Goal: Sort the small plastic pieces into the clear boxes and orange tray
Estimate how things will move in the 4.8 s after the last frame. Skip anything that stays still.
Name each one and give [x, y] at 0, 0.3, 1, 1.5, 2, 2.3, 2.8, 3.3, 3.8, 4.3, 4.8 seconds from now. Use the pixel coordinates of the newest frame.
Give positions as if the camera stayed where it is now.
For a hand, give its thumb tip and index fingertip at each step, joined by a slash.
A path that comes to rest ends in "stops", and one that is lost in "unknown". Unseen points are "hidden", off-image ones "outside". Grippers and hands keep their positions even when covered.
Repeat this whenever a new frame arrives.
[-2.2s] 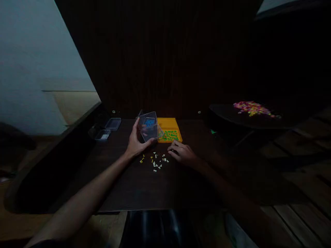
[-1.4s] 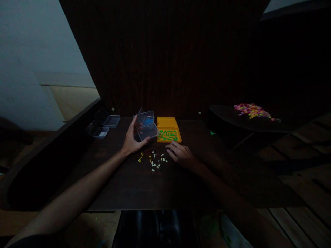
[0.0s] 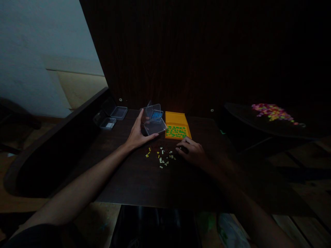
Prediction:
left hand: [158, 136]/[143, 109] [158, 136]/[144, 109] [158, 137]/[145, 109] [157, 135]/[145, 109] [157, 138]/[149, 111] stops
right hand: [177, 149]/[177, 147] [178, 148]/[174, 145] [177, 149]/[174, 147] [177, 143]/[176, 143] [160, 129]/[159, 129] [162, 131]/[161, 129] [164, 130]/[164, 130] [162, 129]/[164, 128] [163, 128]/[165, 128] [161, 146]/[156, 145] [160, 144]/[157, 142]

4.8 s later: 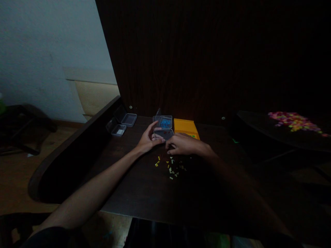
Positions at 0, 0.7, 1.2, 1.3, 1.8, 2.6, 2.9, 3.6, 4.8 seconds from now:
right hand: [169, 153]/[166, 151] [168, 140]/[164, 136] [163, 157]/[163, 157] [163, 159]/[161, 157] [161, 160]/[158, 156] [172, 141]/[171, 138] [174, 141]/[169, 138] [167, 158]/[165, 160] [166, 161]/[164, 160]

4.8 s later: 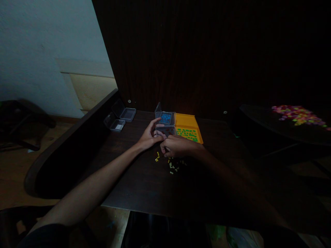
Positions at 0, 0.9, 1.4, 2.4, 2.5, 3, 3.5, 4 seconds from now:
right hand: [167, 156]/[164, 155] [169, 154]/[167, 151] [176, 136]/[176, 134] [170, 146]/[167, 146] [170, 149]/[165, 147] [168, 147]/[166, 148] [171, 149]/[168, 149] [170, 149]/[170, 149]

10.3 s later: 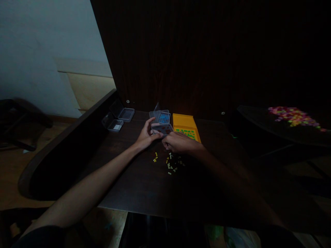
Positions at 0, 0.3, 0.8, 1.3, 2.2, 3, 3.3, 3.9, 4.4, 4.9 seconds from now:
left hand: [162, 136]/[156, 118] [163, 135]/[156, 119] [163, 136]/[156, 118] [163, 135]/[156, 118] [161, 137]/[157, 118] [165, 144]/[164, 121] [165, 144]/[164, 121] [162, 137]/[156, 118] stops
right hand: [169, 148]/[167, 149] [169, 148]/[167, 148] [168, 147]/[167, 148] [168, 149]/[168, 149] [170, 145]/[170, 142] [168, 138]/[168, 135] [169, 137]/[168, 135] [167, 147]/[164, 147] stops

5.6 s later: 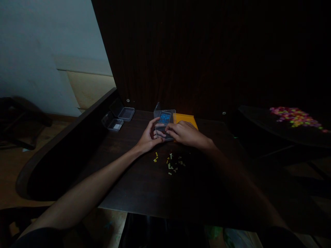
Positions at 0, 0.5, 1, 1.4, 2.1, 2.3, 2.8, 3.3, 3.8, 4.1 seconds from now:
left hand: [166, 141]/[161, 118] [168, 145]/[165, 121] [165, 140]/[159, 119] [162, 136]/[156, 117] [162, 137]/[156, 118] [162, 136]/[156, 118] [167, 142]/[163, 119] [170, 147]/[167, 122] [165, 141]/[161, 119] [163, 138]/[158, 118]
right hand: [169, 132]/[167, 132] [168, 134]/[168, 136] [171, 138]/[168, 138] [168, 146]/[166, 145] [170, 145]/[168, 147] [169, 144]/[169, 146] [169, 134]/[166, 133] [165, 136]/[164, 135] [166, 143]/[164, 146] [167, 152]/[164, 153]

